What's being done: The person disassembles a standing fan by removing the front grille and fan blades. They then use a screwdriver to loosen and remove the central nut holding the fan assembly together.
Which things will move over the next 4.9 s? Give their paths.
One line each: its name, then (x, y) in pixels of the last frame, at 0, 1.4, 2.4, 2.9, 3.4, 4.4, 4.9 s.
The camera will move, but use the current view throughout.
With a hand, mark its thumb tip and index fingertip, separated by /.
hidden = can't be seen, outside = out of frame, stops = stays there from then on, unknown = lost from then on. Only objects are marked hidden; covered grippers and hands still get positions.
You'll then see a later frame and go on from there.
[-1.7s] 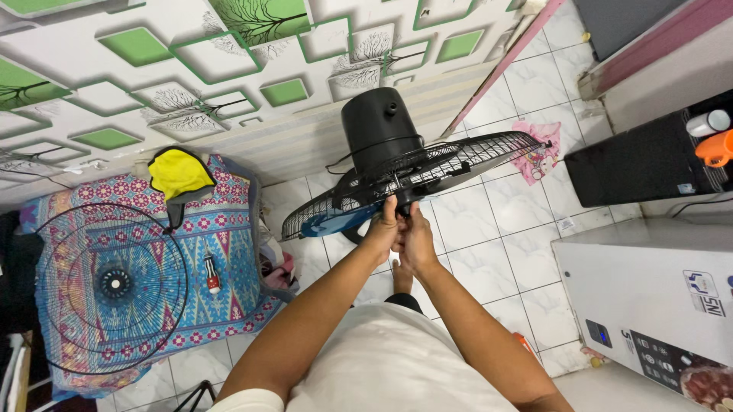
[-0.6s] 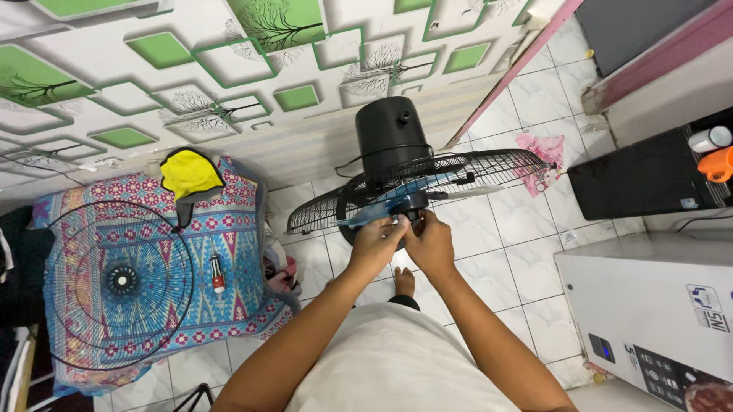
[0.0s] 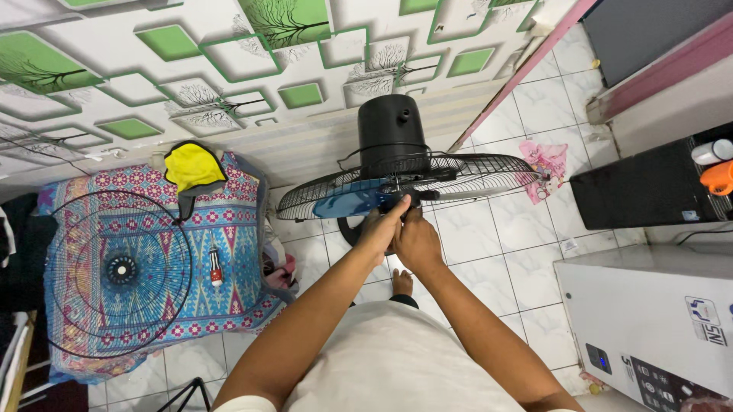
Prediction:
left hand: (405, 199)/(400, 213) (380, 205)/(389, 210) (379, 211)/(391, 213) (389, 206)/(398, 211) (396, 199)/(405, 210) (385, 199)/(401, 211) (384, 202)/(397, 213)
right hand: (394, 220)/(411, 221) (411, 215)/(400, 224) (410, 226)/(401, 227) (404, 215)/(408, 214) (398, 225)/(393, 227) (412, 212)/(402, 232) (405, 218)/(403, 231)

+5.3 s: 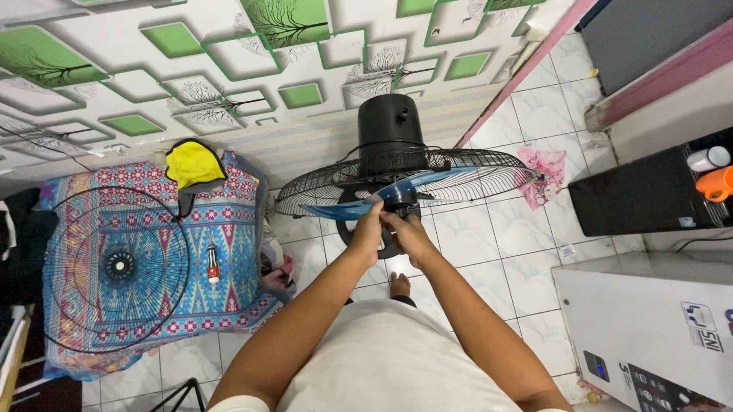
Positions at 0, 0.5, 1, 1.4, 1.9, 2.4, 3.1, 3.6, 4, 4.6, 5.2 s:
left hand: (378, 204)/(390, 217) (378, 204)/(392, 214) (375, 204)/(387, 208) (375, 205)/(388, 211) (377, 201)/(392, 207) (375, 201)/(392, 207) (387, 196)/(395, 208) (390, 194)/(400, 203) (389, 193)/(395, 202) (389, 195)/(395, 201) (393, 196)/(401, 206)
right hand: (386, 212)/(386, 224) (411, 207)/(397, 231) (394, 216)/(391, 228) (387, 213)/(389, 230) (402, 205)/(396, 227) (401, 211)/(405, 216) (391, 210)/(401, 216) (396, 205)/(398, 215) (388, 210)/(386, 221) (388, 208)/(390, 218) (405, 206)/(399, 221)

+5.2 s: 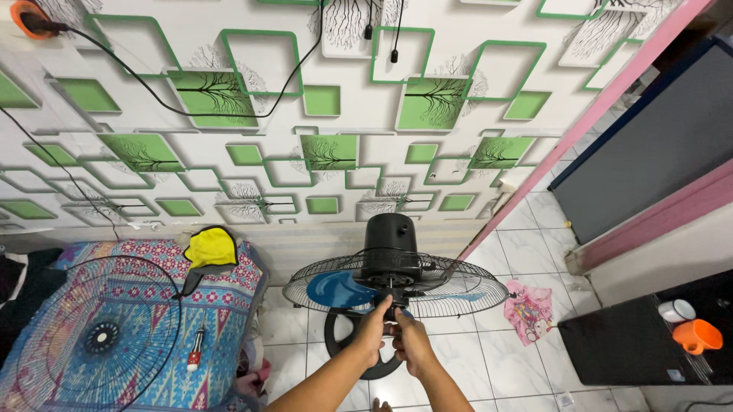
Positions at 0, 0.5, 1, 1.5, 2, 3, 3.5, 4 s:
small black blade cap nut: (392, 312) (394, 325) (342, 353) (216, 406) outside (157, 386) stops
left hand: (389, 298)/(396, 311) (391, 310)/(394, 319) (348, 359)/(339, 346) (218, 405)/(212, 402) outside/(148, 410) (151, 395)/(152, 385) (200, 365)/(200, 359) (309, 340)/(308, 331)
right hand: (399, 310)/(393, 324) (390, 331)/(391, 341) (344, 365)/(345, 353) outside/(223, 399) (160, 400)/(165, 390) (205, 375)/(210, 365) (247, 363)/(254, 353) (345, 347)/(346, 339)

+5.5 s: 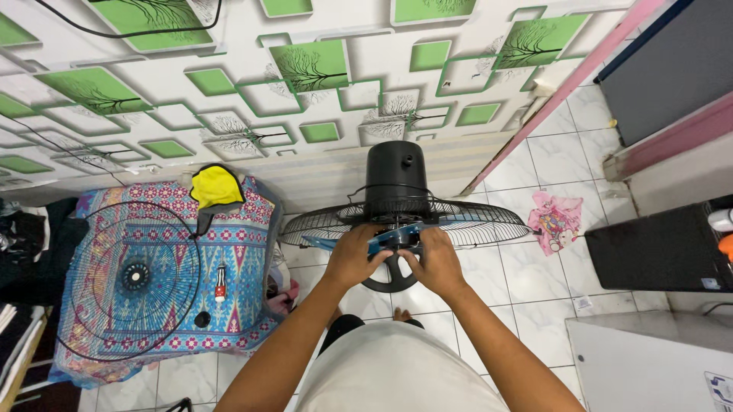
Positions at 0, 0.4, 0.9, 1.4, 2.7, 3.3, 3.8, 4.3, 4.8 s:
left hand: (391, 255)/(381, 227) (391, 254)/(381, 227) (391, 256)/(380, 230) (393, 256)/(375, 220) (394, 257)/(366, 221) (394, 257)/(381, 235) stops

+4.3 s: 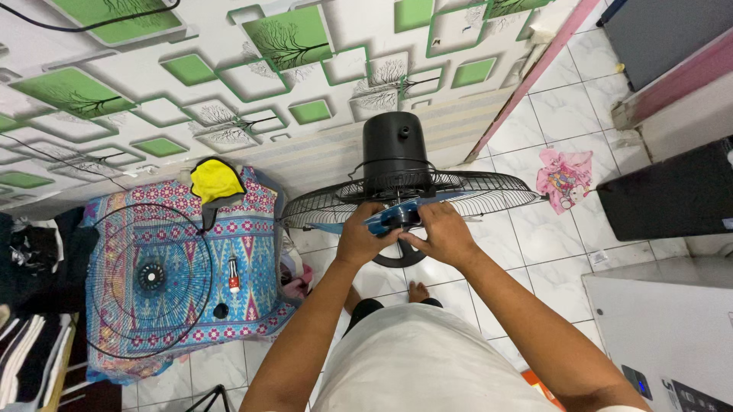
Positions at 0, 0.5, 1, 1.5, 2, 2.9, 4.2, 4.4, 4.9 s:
right hand: (402, 238)/(420, 219) (409, 236)/(422, 220) (407, 233)/(421, 216) (409, 233)/(421, 218) (409, 236)/(419, 219) (407, 234)/(421, 225) (404, 235)/(414, 203) (403, 237)/(415, 199) (404, 238)/(419, 205)

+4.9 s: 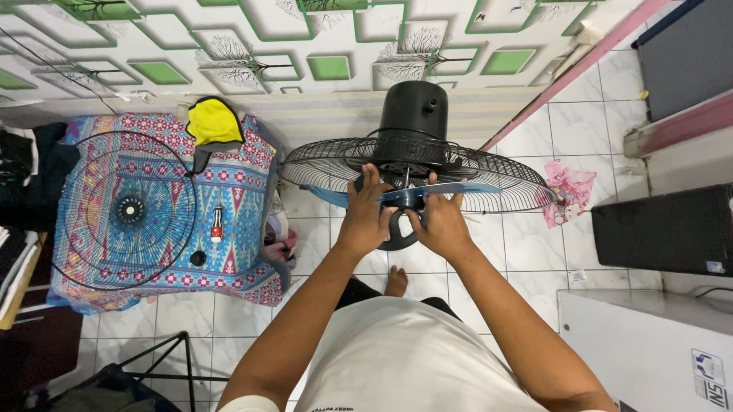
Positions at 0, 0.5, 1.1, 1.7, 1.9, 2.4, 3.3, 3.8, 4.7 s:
three-blade fan propeller with black hub: (405, 198) (407, 197) (407, 198) (408, 202) (408, 201) (404, 217) (354, 261) (265, 283) (134, 230)
left hand: (397, 204)/(388, 187) (400, 209)/(391, 190) (399, 211)/(380, 172) (400, 214)/(357, 159) (400, 217)/(355, 158) (398, 233)/(362, 164) (349, 282)/(338, 260) (260, 310)/(256, 293) (132, 291)/(88, 280)
right hand: (407, 212)/(429, 181) (411, 210)/(425, 192) (412, 211)/(425, 189) (410, 215)/(424, 178) (408, 216)/(420, 182) (411, 227)/(413, 194) (382, 266)/(379, 240) (340, 231)/(322, 254) (202, 198)/(208, 205)

